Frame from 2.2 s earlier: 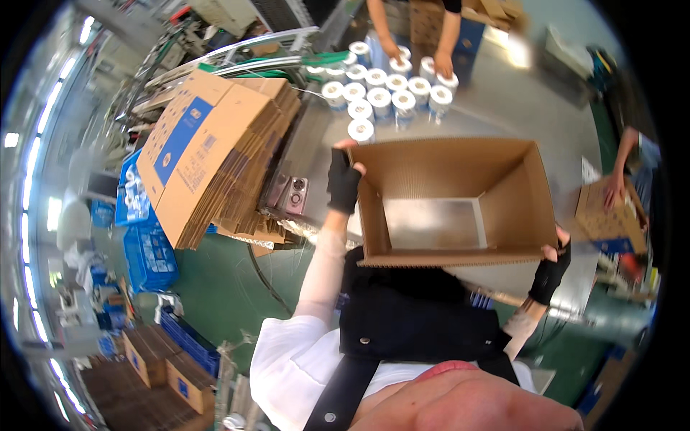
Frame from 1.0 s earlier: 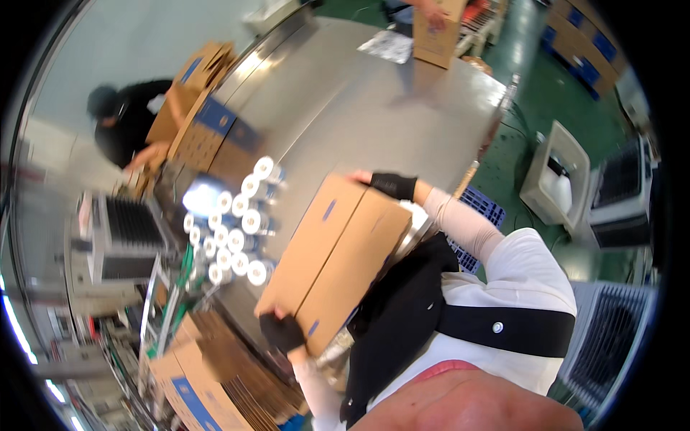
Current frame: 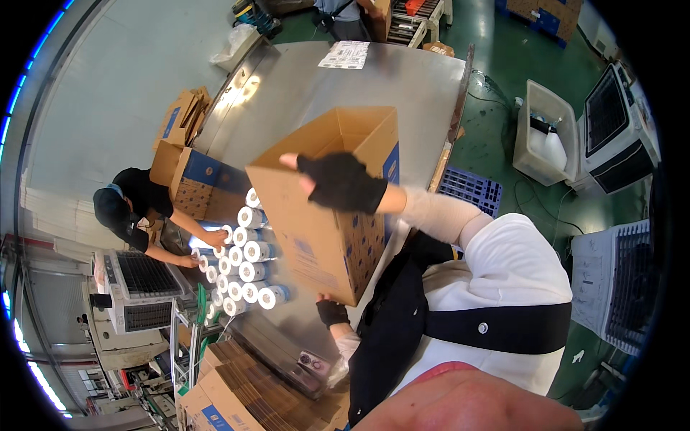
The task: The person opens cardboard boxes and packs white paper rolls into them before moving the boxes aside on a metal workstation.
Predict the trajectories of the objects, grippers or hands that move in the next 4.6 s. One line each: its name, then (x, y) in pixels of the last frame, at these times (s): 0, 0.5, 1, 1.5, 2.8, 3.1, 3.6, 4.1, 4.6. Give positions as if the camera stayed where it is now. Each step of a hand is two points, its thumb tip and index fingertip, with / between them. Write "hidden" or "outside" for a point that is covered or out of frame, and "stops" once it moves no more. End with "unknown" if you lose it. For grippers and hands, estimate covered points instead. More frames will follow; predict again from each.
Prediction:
brown cardboard box: (329, 199) (327, 238) (348, 234) (343, 244) (361, 256) (366, 260) (381, 260) (350, 257) (341, 228)
pair of wrapped white paper rolls: (251, 208) (251, 208) (251, 208) (251, 208) (251, 208) (251, 208) (251, 208) (251, 208) (282, 226)
left hand: (315, 298)/(319, 292) (289, 308)/(279, 298) (305, 302)/(303, 299) (298, 306)/(280, 298) (285, 282)/(275, 288) (292, 283)/(287, 280) (300, 288)/(298, 281) (276, 281)/(270, 269) (278, 298)/(274, 292)
right hand: (302, 194)/(287, 166) (307, 263)/(289, 242) (381, 150)/(384, 150) (366, 162)/(369, 153) (330, 173)/(334, 167) (327, 189)/(317, 185) (304, 259)/(311, 246) (273, 242)/(261, 235) (268, 235)/(263, 234)

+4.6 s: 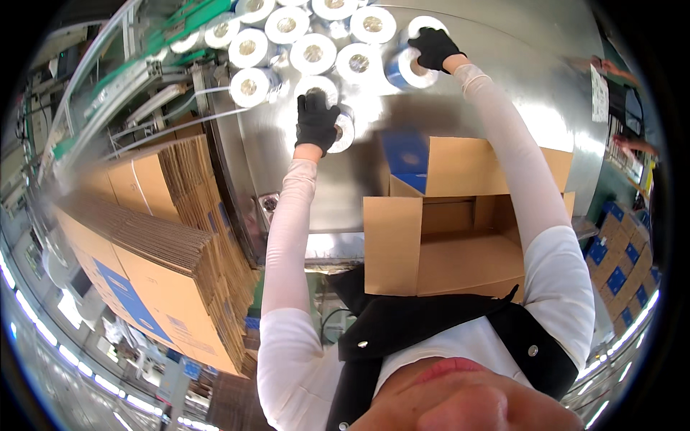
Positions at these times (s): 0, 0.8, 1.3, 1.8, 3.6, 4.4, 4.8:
pair of wrapped white paper rolls: (326, 113) (514, 226) (482, 266) (469, 261) (398, 177) (422, 216) (422, 216)
pair of wrapped white paper rolls: (420, 52) (552, 245) (621, 323) (531, 273) (457, 200) (445, 200) (451, 212)
left hand: (334, 124)/(336, 110) (479, 245)/(493, 226) (460, 276)/(472, 269) (454, 272)/(465, 262) (404, 185)/(399, 171) (477, 222)/(486, 202) (436, 167)/(433, 151)
right hand: (422, 58)/(412, 42) (541, 238)/(545, 222) (610, 309)/(614, 305) (530, 259)/(531, 245) (432, 194)/(438, 183) (427, 209)/(421, 195) (430, 104)/(430, 98)

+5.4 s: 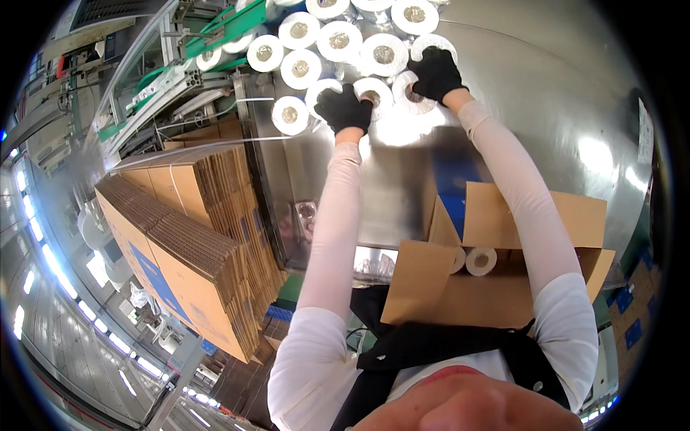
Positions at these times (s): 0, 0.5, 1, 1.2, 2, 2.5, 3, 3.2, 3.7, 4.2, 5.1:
pair of wrapped white paper rolls: (348, 98) (397, 165) (525, 277) (500, 252) (468, 248) (460, 256) stops
pair of wrapped white paper rolls: (424, 73) (548, 120) (533, 346) (534, 291) (503, 256) (495, 260) stops
pair of wrapped white paper rolls: hidden hidden hidden hidden hidden hidden (358, 98) (352, 97) (299, 127) (388, 294) (385, 265)
pair of wrapped white paper rolls: hidden hidden hidden hidden hidden hidden (456, 78) (441, 72) (608, 194) (438, 296) (426, 268)
pair of wrapped white paper rolls: hidden hidden hidden hidden hidden hidden hidden hidden hidden (277, 162) (310, 133)
pair of wrapped white paper rolls: hidden hidden hidden hidden hidden hidden hidden hidden hidden (359, 111) (380, 61)
left hand: (370, 95)/(347, 86) (358, 193)/(346, 156) (533, 265)/(533, 262) (513, 234)/(510, 226) (484, 239)/(485, 218) (427, 276)/(452, 262) (358, 105)/(363, 88) (360, 100)/(364, 84) (276, 166)/(266, 139) (398, 303)/(403, 296) (330, 128)/(301, 110)
right hand: (414, 84)/(415, 67) (583, 135)/(579, 106) (544, 361)/(553, 348) (536, 301)/(541, 289) (500, 268)/(506, 263) (461, 294)/(459, 273) (450, 85)/(438, 71) (450, 85)/(434, 75) (617, 244)/(632, 195) (432, 309)/(433, 292) (368, 68)/(378, 42)

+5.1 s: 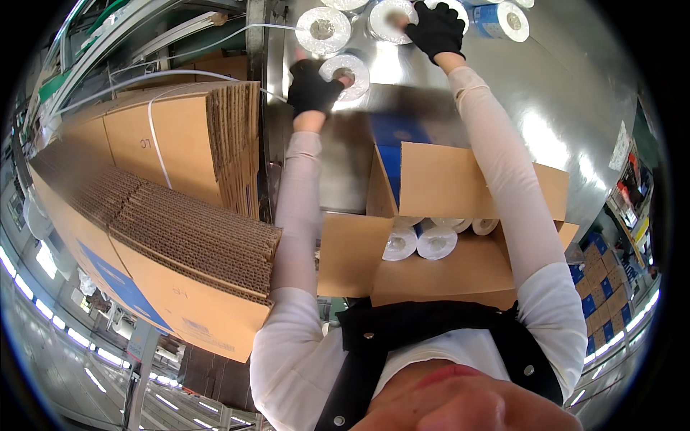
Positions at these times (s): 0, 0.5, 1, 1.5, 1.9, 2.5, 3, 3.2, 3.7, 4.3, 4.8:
pair of wrapped white paper rolls: (329, 79) (354, 69) (481, 380) (495, 427) (501, 423) (492, 394) (453, 409) (436, 405) (438, 395) (458, 389) (470, 374)
pair of wrapped white paper rolls: (416, 20) (457, 78) (605, 249) (575, 269) (569, 266) (551, 276) (509, 256) (510, 219) (516, 294) stops
left hand: (345, 77)/(309, 52) (348, 66)/(330, 44) (462, 306)/(507, 335) (494, 394)/(491, 404) (492, 393)/(495, 402) (477, 365)/(500, 390) (425, 374)/(445, 412) (409, 373)/(426, 410) (423, 378)/(424, 399) (444, 382)/(456, 404) (459, 382)/(475, 394)
right hand: (404, 24)/(420, 2) (469, 69)/(468, 49) (611, 279)/(615, 259) (587, 290)/(590, 274) (579, 287)/(581, 271) (560, 293)/(562, 277) (505, 259)/(512, 246) (506, 225)/(505, 213) (502, 310)/(514, 288) (508, 384)/(484, 351) (515, 344)/(496, 338)

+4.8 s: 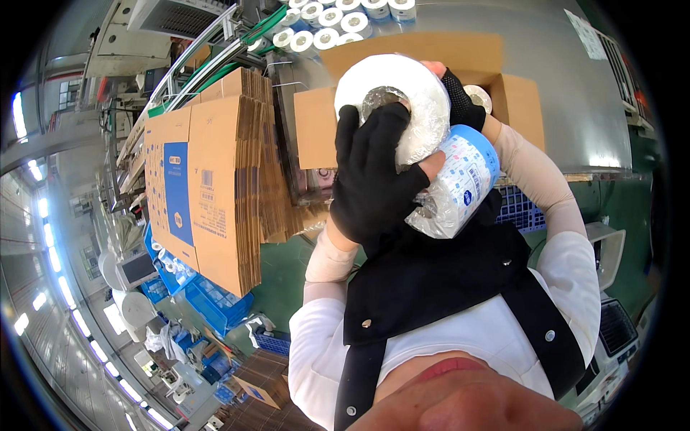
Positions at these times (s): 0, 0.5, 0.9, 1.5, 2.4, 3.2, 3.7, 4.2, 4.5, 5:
pair of wrapped white paper rolls: (420, 142) (426, 141) (365, 124) (438, 106) (431, 134) (439, 123) stops
pair of wrapped white paper rolls: (478, 100) (478, 100) (476, 120) (473, 125) (469, 124) (478, 132) stops
pair of wrapped white paper rolls: hidden hidden hidden hidden (340, 55) (340, 55) (336, 61) (294, 29) (263, 41) (366, 126)
pair of wrapped white paper rolls: hidden hidden hidden hidden hidden (375, 55) (376, 61) (397, 10) (444, 54) (461, 110)
left hand: (422, 168)/(443, 153) (434, 160)/(450, 149) (352, 124)/(350, 107) (429, 115)/(446, 107) (447, 130)/(441, 117) (347, 53)/(348, 49) (348, 54)/(335, 53) (293, 30)/(282, 27) (294, 32)/(269, 22) (361, 134)/(367, 124)
right hand: (419, 68)/(389, 76) (428, 60)/(400, 64) (465, 117)/(456, 99) (453, 113)/(456, 106) (453, 123)/(459, 107) (391, 62)/(394, 61) (378, 72)/(371, 63) (409, 11)/(407, 9) (460, 49)/(448, 42) (468, 127)/(454, 101)

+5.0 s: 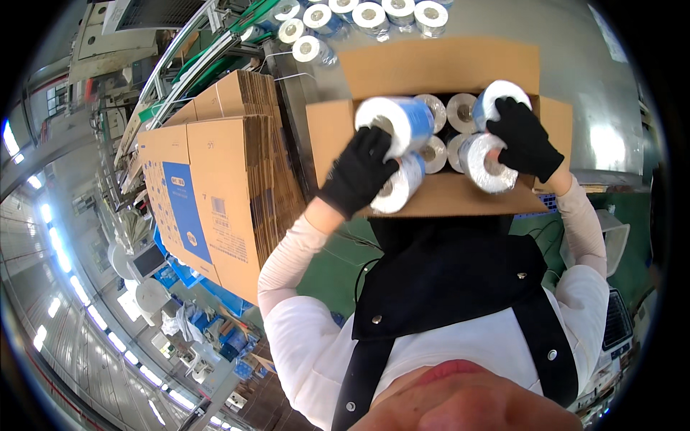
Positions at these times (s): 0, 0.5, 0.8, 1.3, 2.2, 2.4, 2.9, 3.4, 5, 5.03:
brown cardboard box: (442, 131) (442, 131) (442, 131) (442, 131) (442, 131) (442, 131) (442, 131) (442, 131) (430, 111) (427, 111)
pair of wrapped white paper rolls: (392, 153) (377, 143) (371, 132) stops
pair of wrapped white paper rolls: (495, 137) (423, 138) (420, 128) stops
pair of wrapped white paper rolls: hidden hidden (355, 12) (362, 19) (496, 124) (462, 133) (454, 127) (447, 130) (464, 131) (464, 131)
pair of wrapped white paper rolls: hidden hidden (430, 15) (452, 15) (565, 42) (537, 140) (497, 131) (493, 136) (504, 133) (503, 132)
left hand: (388, 164)/(395, 153) (380, 134)/(389, 118) (365, 22)/(362, 17) (374, 23)/(366, 13) (474, 138)/(488, 124) (458, 151)/(470, 136) (451, 144)/(459, 132) (445, 143)/(455, 127) (327, 118)/(300, 104) (321, 125)/(291, 115)
right hand: (499, 153)/(488, 124) (430, 140)/(416, 122) (444, 16)/(443, 10) (453, 13)/(453, 3) (558, 84)/(552, 60) (554, 160)/(551, 127) (488, 143)/(482, 136) (486, 152)/(483, 139) (486, 136)/(496, 98) (488, 132)/(498, 95)

